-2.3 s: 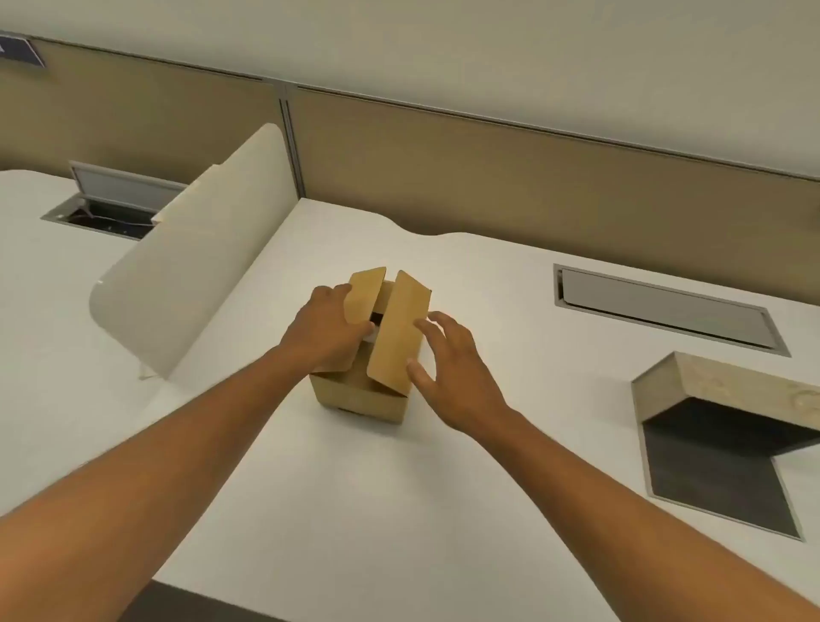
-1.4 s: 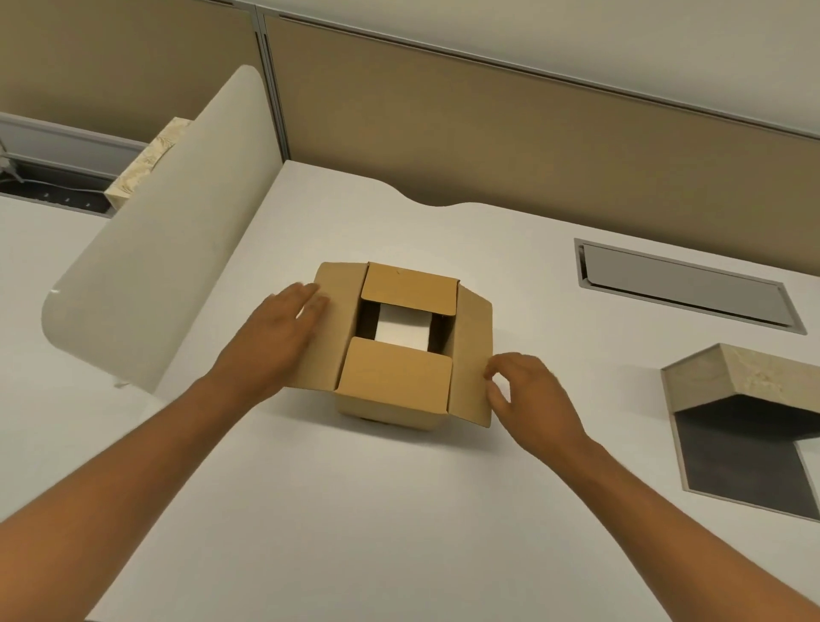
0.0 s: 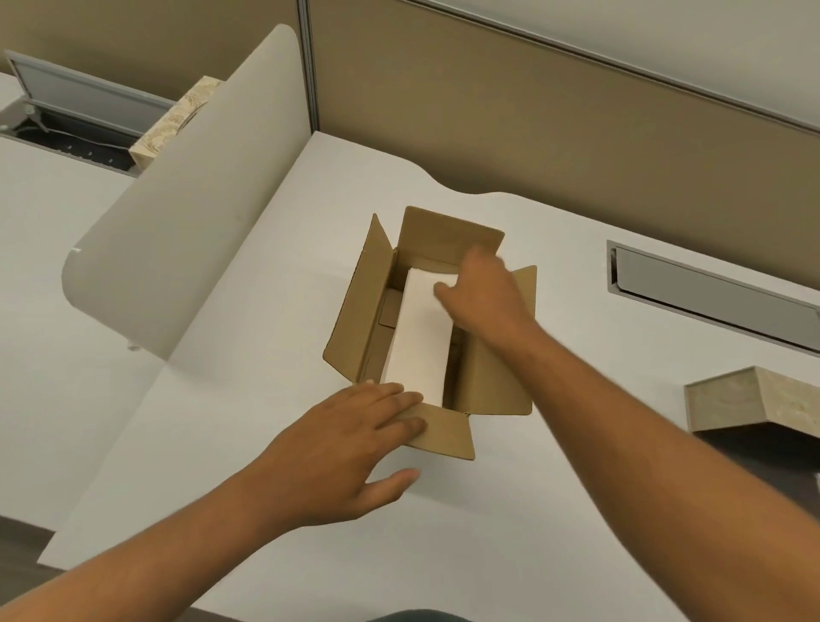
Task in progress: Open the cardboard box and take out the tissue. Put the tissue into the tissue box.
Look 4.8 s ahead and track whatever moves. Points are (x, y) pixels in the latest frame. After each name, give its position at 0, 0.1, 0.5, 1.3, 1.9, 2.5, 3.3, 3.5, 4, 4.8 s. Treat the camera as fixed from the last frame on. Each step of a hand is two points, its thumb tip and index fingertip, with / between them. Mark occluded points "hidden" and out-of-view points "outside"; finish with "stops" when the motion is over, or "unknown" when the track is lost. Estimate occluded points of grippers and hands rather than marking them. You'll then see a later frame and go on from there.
stack of white tissues: (420, 336) (420, 336) (420, 339) (427, 343) (424, 338) (583, 307) outside outside outside outside
left hand: (414, 470)/(415, 431) (421, 482)/(428, 430) (414, 490)/(446, 432) (361, 434)/(434, 421) (404, 452)/(414, 420) (448, 273)/(453, 276) outside outside outside/(784, 454) outside/(759, 517)
right hand: (446, 282)/(462, 271) (416, 303)/(463, 283) (414, 304)/(430, 324) (410, 325)/(429, 330) (409, 303)/(429, 313) (578, 235)/(566, 254) outside outside outside outside

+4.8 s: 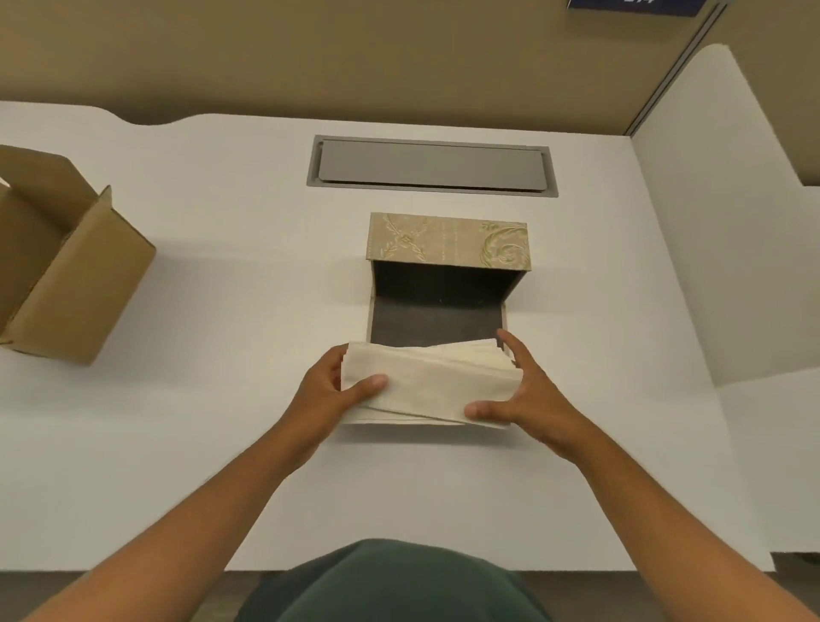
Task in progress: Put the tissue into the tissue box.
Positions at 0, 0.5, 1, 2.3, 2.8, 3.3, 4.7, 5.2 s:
stack of white tissues: (429, 383) (436, 417) (443, 420) (425, 412) (433, 406) (433, 407) (448, 323) (447, 324)
left hand: (388, 377)/(371, 351) (392, 457)/(377, 378) (395, 448)/(391, 394) (389, 440)/(383, 377) (381, 437)/(367, 377) (382, 438)/(379, 379) (386, 309)/(389, 322) (378, 309)/(374, 307)
right hand: (463, 412)/(487, 337) (482, 466)/(490, 370) (483, 384)/(472, 354) (467, 448)/(438, 374) (490, 435)/(485, 381) (488, 440)/(482, 381) (502, 320)/(504, 322) (502, 323)/(505, 326)

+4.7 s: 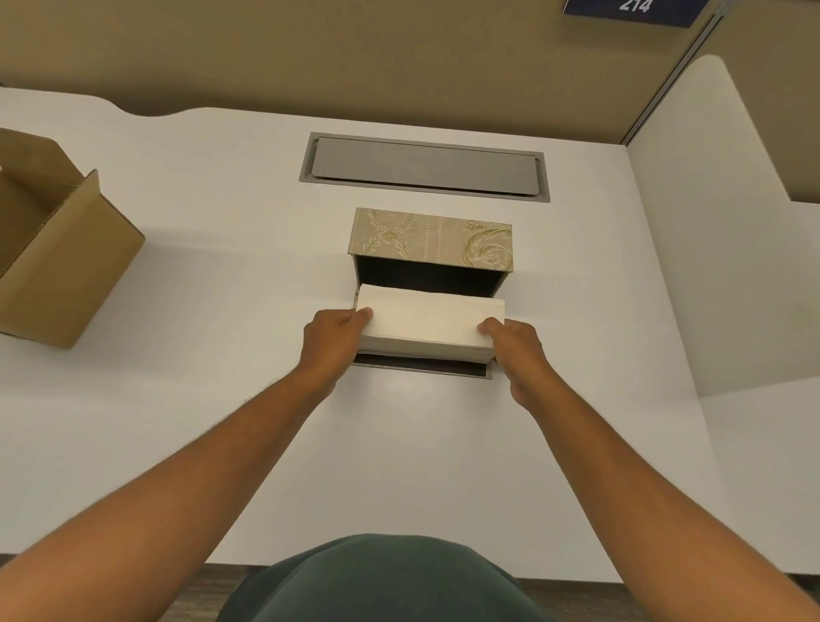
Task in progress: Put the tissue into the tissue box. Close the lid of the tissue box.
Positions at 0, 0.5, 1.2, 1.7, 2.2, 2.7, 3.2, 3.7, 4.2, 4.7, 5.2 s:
stack of white tissues: (429, 322) (425, 322) (422, 323) (431, 329) (431, 331) (430, 330) (430, 334) (433, 337) (427, 339) (432, 354) (438, 321)
beige patterned tissue box with hinged lid: (430, 274) (430, 274) (430, 274) (430, 274) (430, 274) (430, 274) (430, 274) (433, 281) (431, 282) (434, 304) (438, 310)
left hand: (366, 304)/(369, 318) (358, 304)/(356, 303) (343, 302)/(346, 307) (349, 331)/(367, 342) (357, 326)/(369, 328) (353, 332)/(368, 351) (353, 328)/(359, 359) (427, 368)/(444, 323) (419, 374)/(441, 330) (421, 372)/(437, 326) (403, 366)/(412, 279)
right hand: (483, 321)/(486, 324) (483, 324)/(486, 327) (493, 320)/(495, 327) (509, 320)/(507, 316) (504, 319)/(502, 318) (499, 317)/(496, 317) (500, 320)/(495, 321) (477, 247)/(485, 212) (435, 290)/(431, 234) (442, 329)/(443, 271) (470, 355)/(478, 261)

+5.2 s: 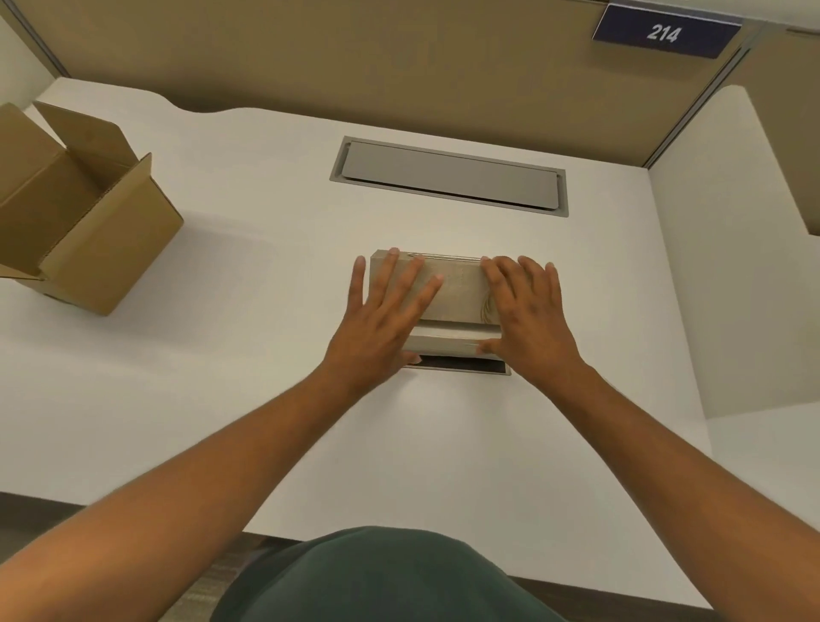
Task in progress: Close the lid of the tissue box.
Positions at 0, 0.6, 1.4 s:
left hand: (413, 358)/(428, 274) (396, 336)/(419, 300) (436, 369)/(426, 312)
right hand: (478, 353)/(492, 262) (488, 362)/(487, 306) (458, 365)/(465, 315)

